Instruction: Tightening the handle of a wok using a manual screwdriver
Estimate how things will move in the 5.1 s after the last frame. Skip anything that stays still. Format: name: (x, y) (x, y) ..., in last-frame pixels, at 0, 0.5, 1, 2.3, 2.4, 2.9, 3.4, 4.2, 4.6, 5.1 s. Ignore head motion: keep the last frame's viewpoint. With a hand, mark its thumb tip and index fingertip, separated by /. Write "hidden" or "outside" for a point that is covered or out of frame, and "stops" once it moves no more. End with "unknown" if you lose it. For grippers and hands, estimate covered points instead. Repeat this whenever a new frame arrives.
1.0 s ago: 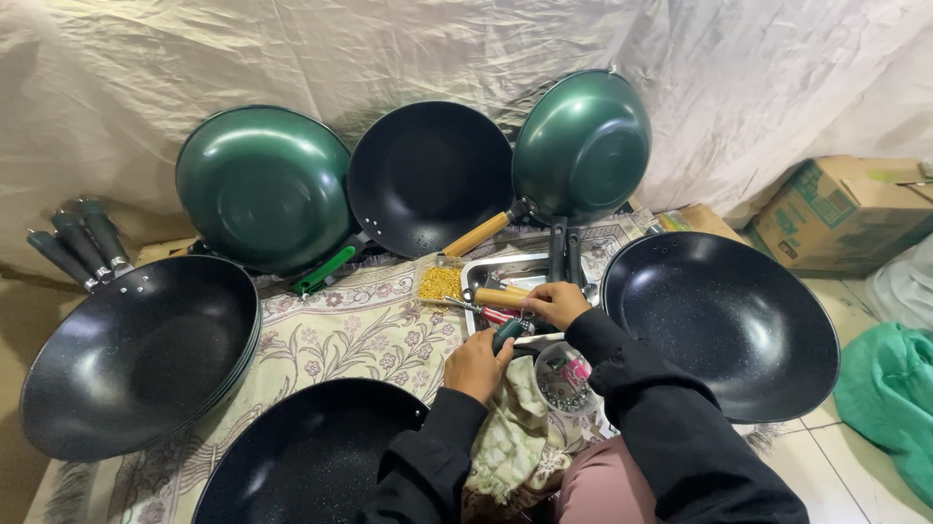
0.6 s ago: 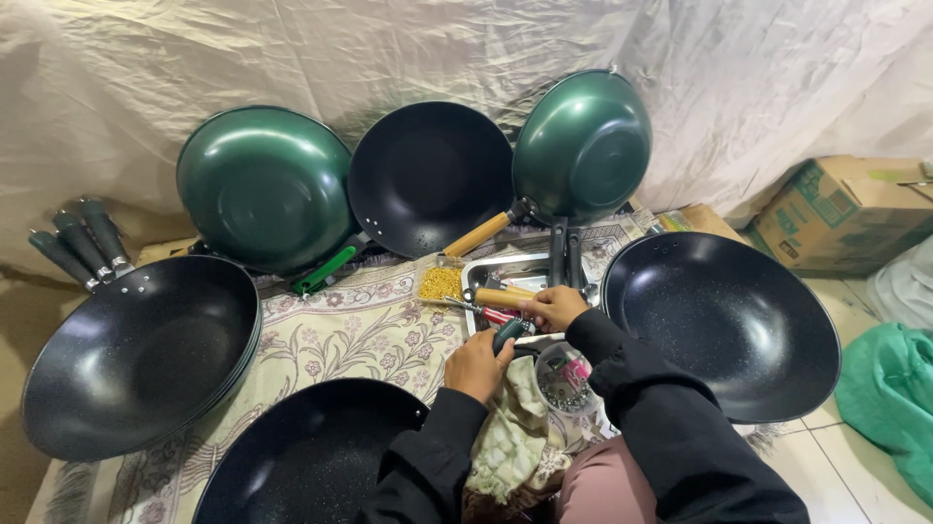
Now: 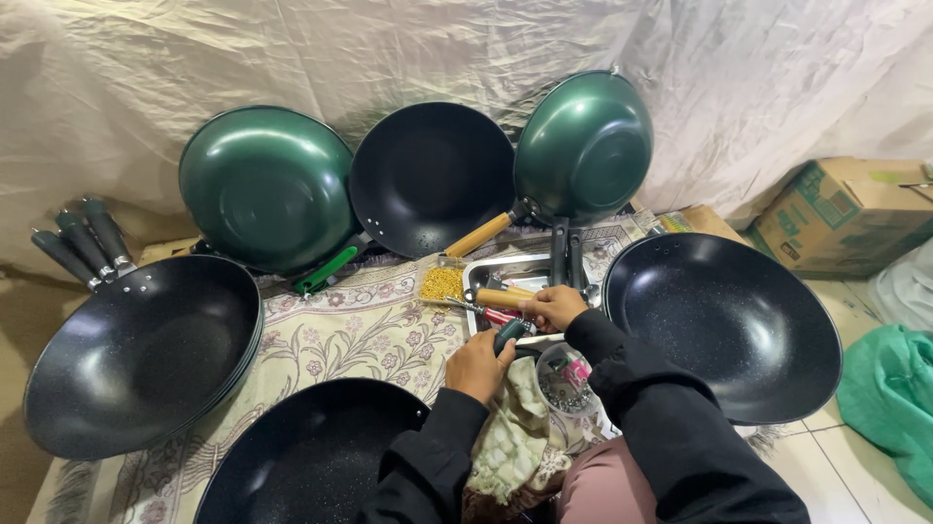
right hand: (522, 307)/(530, 317) (521, 310)/(533, 318) (520, 314)/(535, 320) (535, 299)/(529, 296) (539, 300)/(530, 296) (533, 311)/(537, 313) stops

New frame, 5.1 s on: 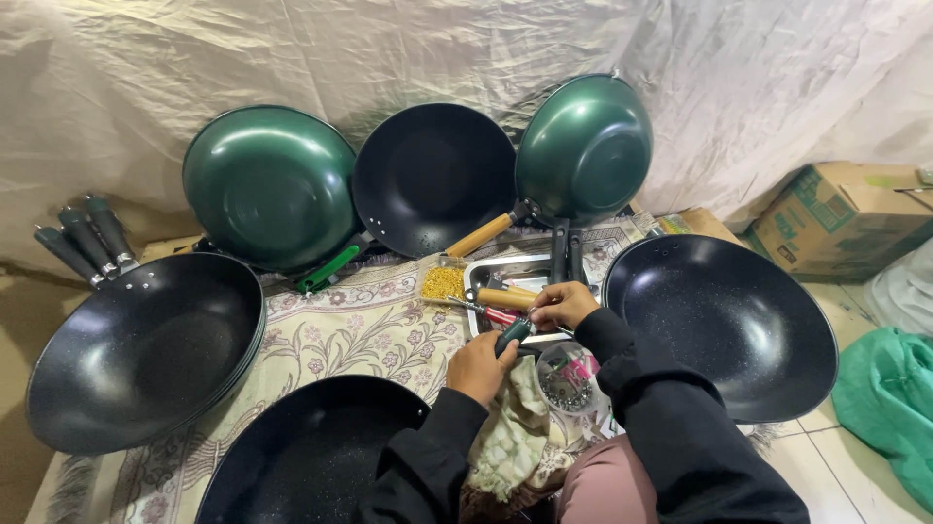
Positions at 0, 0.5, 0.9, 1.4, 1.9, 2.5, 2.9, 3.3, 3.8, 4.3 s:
black wok with dark green handle: (324, 472) (325, 476) (329, 487) (330, 491) stops
left hand: (518, 341)/(502, 341) (516, 362)/(498, 346) (489, 389)/(468, 383) stops
right hand: (532, 318)/(533, 308) (529, 312)/(530, 310) (544, 345)/(528, 315) (543, 331)/(527, 311) (542, 328)/(525, 318) (536, 329)/(525, 319) (533, 336)/(529, 326) (535, 326)/(527, 321) (536, 328)/(528, 321) (536, 319)/(531, 315)

